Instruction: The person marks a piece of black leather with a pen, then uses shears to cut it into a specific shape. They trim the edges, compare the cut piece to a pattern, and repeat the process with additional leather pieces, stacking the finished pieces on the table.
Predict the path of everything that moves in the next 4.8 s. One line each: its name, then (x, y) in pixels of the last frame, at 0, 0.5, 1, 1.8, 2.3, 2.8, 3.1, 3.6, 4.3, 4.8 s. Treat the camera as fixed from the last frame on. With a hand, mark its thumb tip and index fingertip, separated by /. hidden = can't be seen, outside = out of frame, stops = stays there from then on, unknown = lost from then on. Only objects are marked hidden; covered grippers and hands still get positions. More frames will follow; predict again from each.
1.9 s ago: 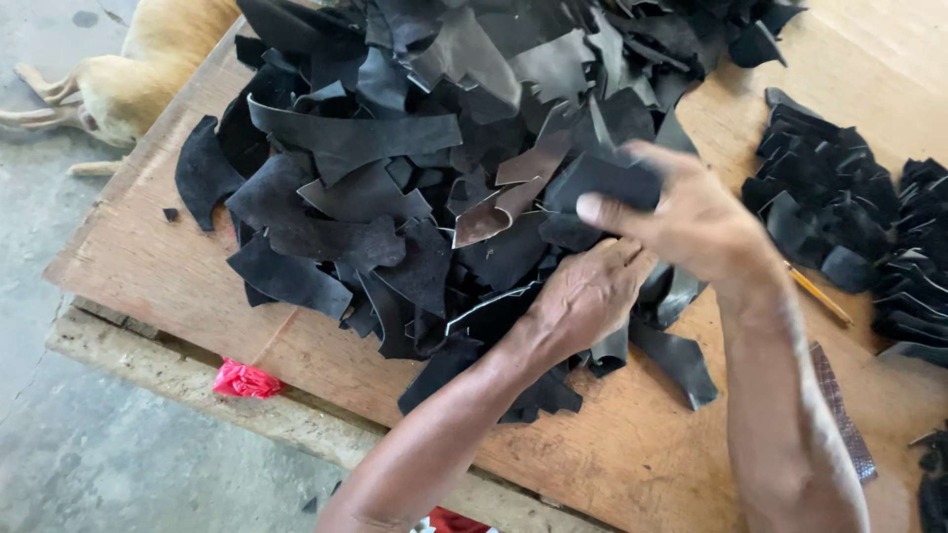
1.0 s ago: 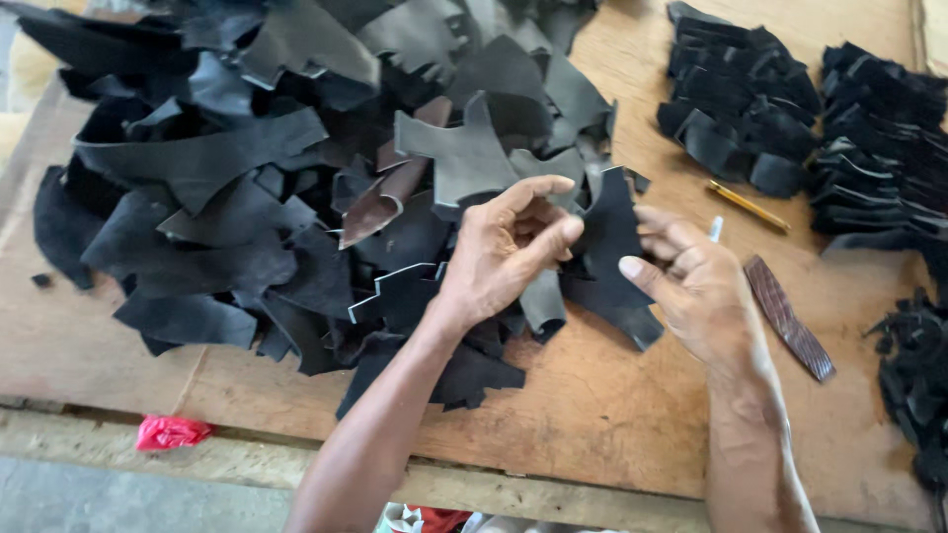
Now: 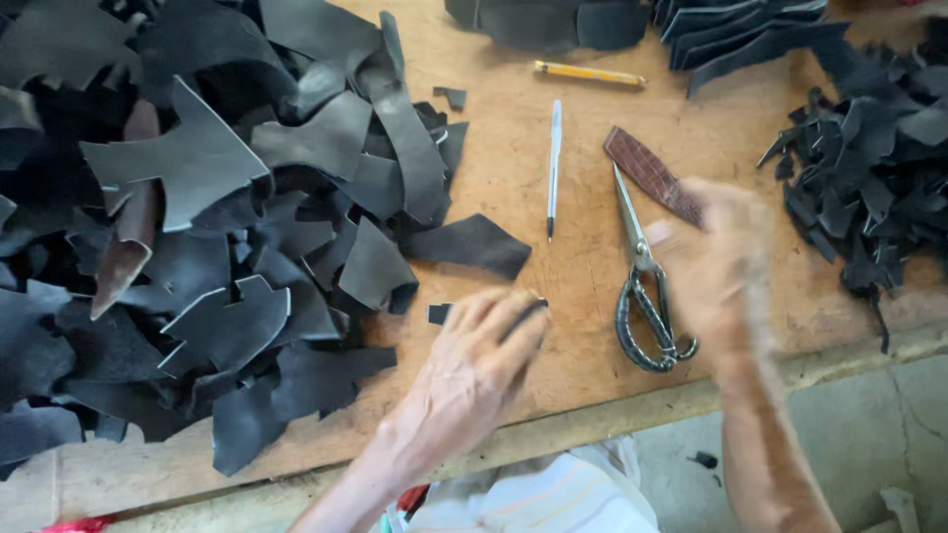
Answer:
brown textured leather pattern strip: (655, 176) (655, 176) (660, 246) (561, 312) (561, 309) (557, 310) (559, 310) (559, 307) (558, 310) (580, 324)
narrow notched black leather piece: (481, 311) (508, 316) (515, 317) (519, 298) (511, 299) (506, 296) (506, 296) (507, 297) (506, 296) (513, 313)
black-handled metal shears: (644, 281) (722, 274) (729, 278) stops
left hand: (529, 357)/(547, 310) (487, 353)/(465, 272) (473, 332)/(474, 308) (477, 350)/(473, 296) (479, 354)/(470, 292) (481, 353)/(470, 284) (481, 352)/(469, 284) (480, 351)/(485, 315) (480, 352)/(487, 316) (478, 353)/(479, 311)
right hand: (640, 243)/(678, 188) (720, 231)/(734, 194) (711, 250)/(715, 227) (598, 304)/(597, 283) (599, 301)/(596, 280) (596, 303)/(594, 280) (596, 302)/(593, 279) (597, 303)/(593, 280) (567, 334)/(564, 296) (629, 315)/(586, 285)

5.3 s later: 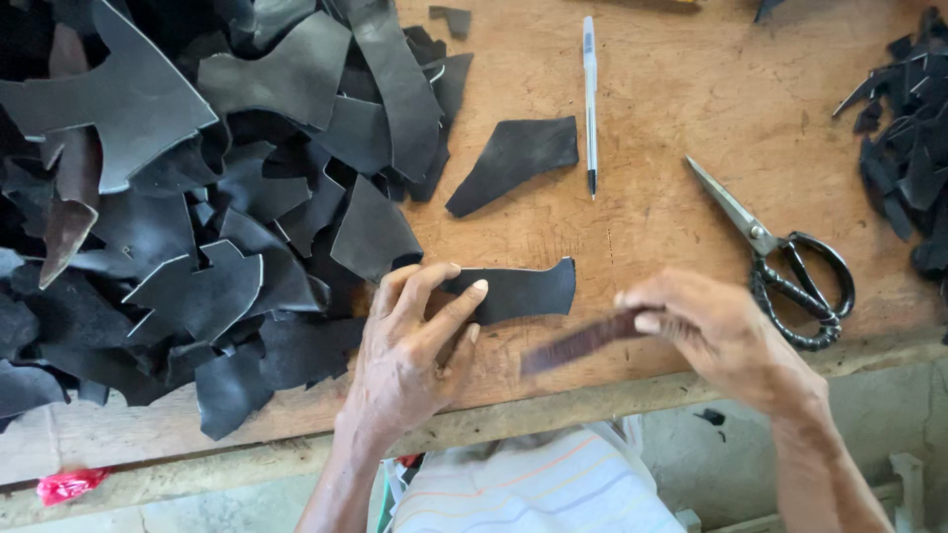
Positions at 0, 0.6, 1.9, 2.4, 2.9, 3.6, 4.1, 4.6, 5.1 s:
brown textured leather pattern strip: (592, 338) (569, 289) stops
narrow notched black leather piece: (514, 292) (475, 287) (473, 285) (472, 285) (487, 277) (470, 284) stops
left hand: (469, 331)/(478, 289) (470, 332)/(449, 251) (467, 337)/(481, 299) (470, 332)/(481, 294) (468, 331)/(472, 281) (469, 331)/(476, 295) stops
right hand: (631, 328)/(614, 310) (594, 289)/(600, 264) (574, 317)/(582, 267) (572, 316)/(578, 265) (571, 316)/(578, 265) (571, 316)/(578, 265) (573, 313)/(578, 266) (573, 316)/(578, 268) (574, 306)/(578, 264)

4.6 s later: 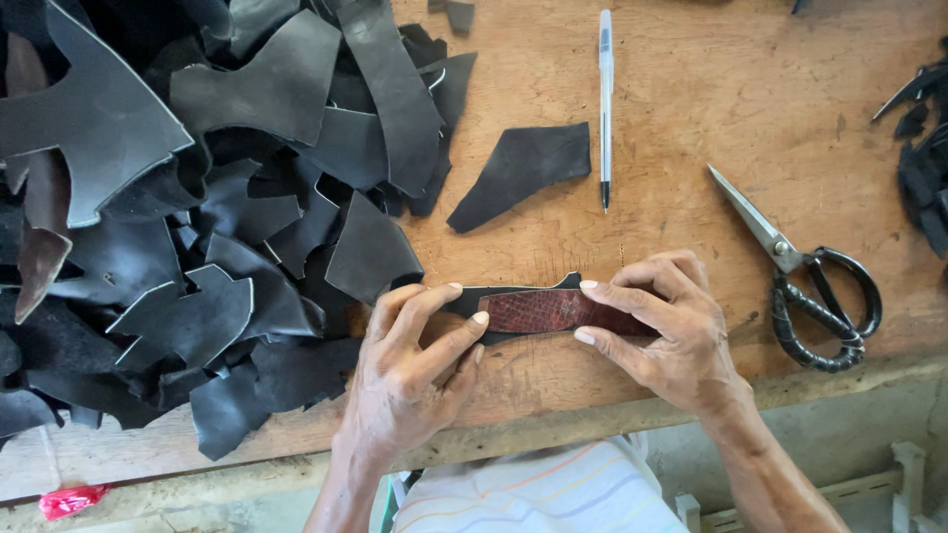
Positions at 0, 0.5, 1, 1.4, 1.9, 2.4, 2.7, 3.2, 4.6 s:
narrow notched black leather piece: (474, 299) (473, 301) (473, 300) (501, 289) (501, 290) (467, 302) (467, 302) (467, 302) (528, 306)
left hand: (472, 355)/(482, 319) (474, 355)/(480, 321) (474, 353)/(481, 319) (471, 354)/(467, 288) (468, 359)/(465, 308) (557, 413)/(538, 344) (560, 415)/(531, 349) (557, 400)/(539, 335) (423, 348)/(375, 300)
right hand: (582, 337)/(589, 288) (584, 328)/(589, 285) (574, 314)/(598, 286) stops

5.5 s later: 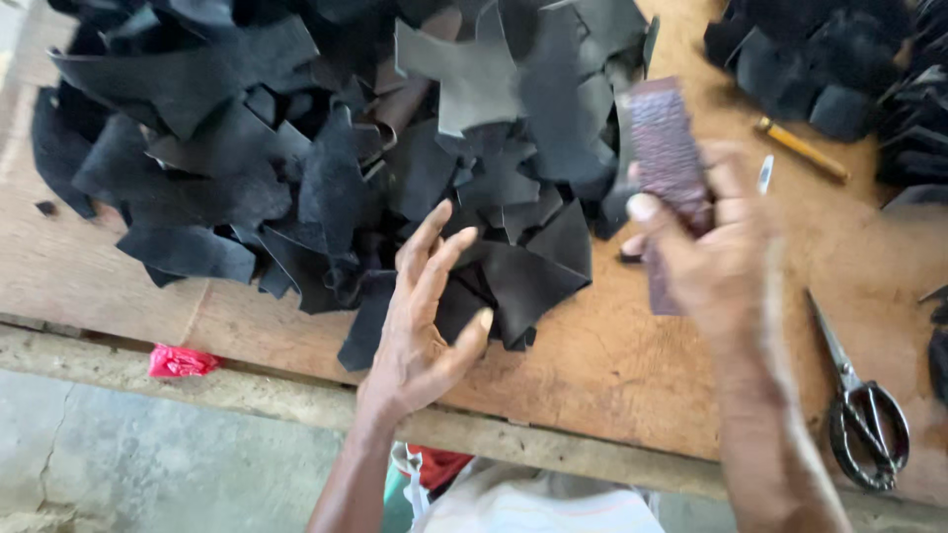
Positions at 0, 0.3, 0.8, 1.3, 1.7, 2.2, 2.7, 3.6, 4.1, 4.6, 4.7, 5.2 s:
brown textured leather pattern strip: (670, 185) (574, 242) (663, 260) (659, 303) (676, 307) (615, 313) (642, 331) stops
wide curved black leather piece: (526, 284) (512, 282) (588, 253) (602, 274) (607, 300) (522, 211) hidden hidden hidden hidden hidden hidden
curved dark leather scrap: hidden hidden hidden hidden hidden hidden hidden hidden (420, 68) (416, 76) (402, 69) (372, 47)
left hand: (484, 319)/(473, 229) (494, 298)/(460, 223) (540, 310)/(562, 292) (558, 296)/(544, 300) (555, 306)/(547, 280) (469, 228)/(494, 176) (444, 165)/(446, 143) (441, 165)/(443, 140) (441, 121)/(415, 128) (424, 111)/(365, 29) (423, 114)/(345, 19) (344, 80)/(331, 67)
right hand: (633, 217)/(659, 175) (553, 297)/(579, 261) (621, 278)/(639, 265) (637, 315)/(632, 295) (657, 326)/(653, 302) (614, 296)/(609, 301) (464, 110)/outside outside outside outside outside outside

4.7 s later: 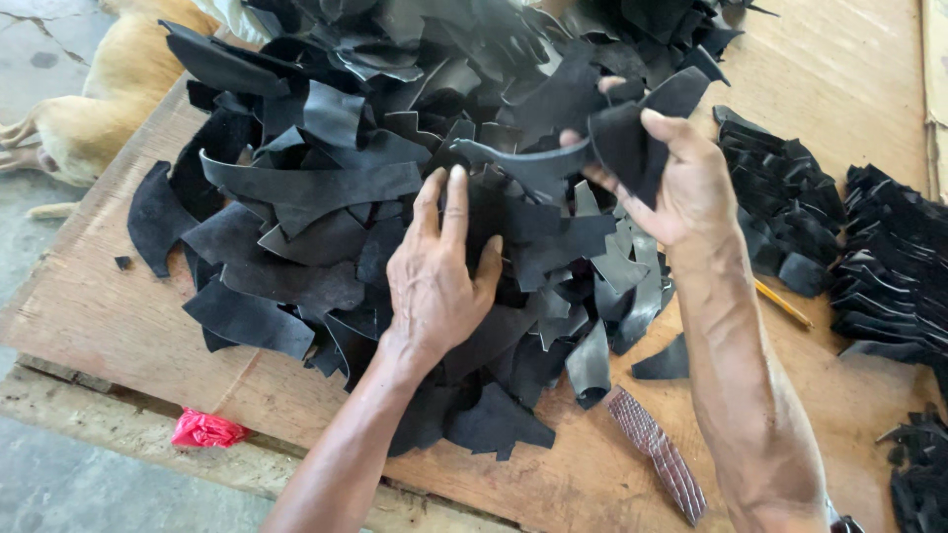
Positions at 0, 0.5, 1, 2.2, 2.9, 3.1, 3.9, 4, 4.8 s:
bunch of black leather scraps: (607, 126) (591, 96) hidden hidden hidden hidden hidden hidden hidden
bunch of black leather scraps: hidden hidden hidden (377, 153) (432, 97) (534, 57) (458, 202) (449, 197) hidden
curved dark leather scrap: (486, 207) (461, 185) (467, 189) hidden hidden hidden hidden hidden hidden
left hand: (492, 241)/(453, 168) (434, 206)/(423, 194) (428, 203)/(427, 182) (503, 260)/(501, 227) (519, 271)/(510, 265) (518, 277)/(506, 278) (543, 315)/(513, 328) (542, 316)/(511, 329) (549, 339)/(533, 337)
right hand: (656, 114)/(613, 89) (579, 142)/(608, 135) (577, 265)/(584, 234) (366, 221)/(357, 106) (429, 88)/(444, 12) (505, 91)/(524, 50) (522, 230)/(487, 187) (524, 255)/(490, 220) (512, 219)/(541, 147)

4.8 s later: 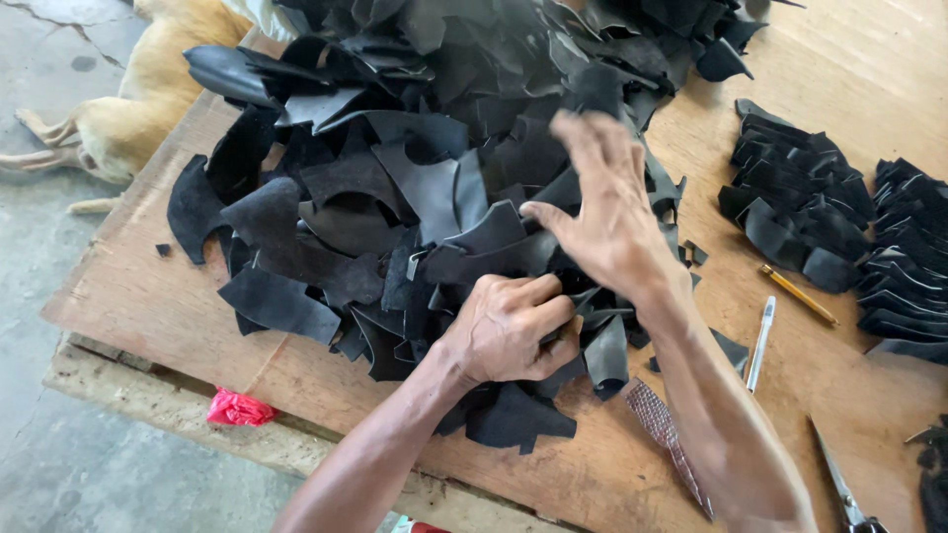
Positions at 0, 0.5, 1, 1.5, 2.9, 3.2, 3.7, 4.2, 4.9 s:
long black leather piece: hidden hidden hidden hidden (224, 85) (275, 108) (601, 197) (735, 382) (699, 458)
bunch of black leather scraps: (563, 170) (593, 121) (631, 136) (605, 249) hidden hidden hidden hidden hidden
left hand: (568, 327)/(552, 325) (570, 317)/(549, 326) (574, 312)/(548, 321) (581, 338)/(557, 337) (541, 330)/(536, 303) (560, 321)/(542, 321) (549, 292)/(532, 294) (559, 341)/(569, 292) (666, 474)/(693, 452)
right hand: (532, 209)/(561, 137) (605, 111)/(612, 68) (636, 95)/(623, 126) (610, 250)/(609, 219) (240, 136)/(209, 121) (299, 132)/(308, 114) (635, 251)/(644, 197) (777, 420)/(806, 387) (751, 457)/(759, 432)

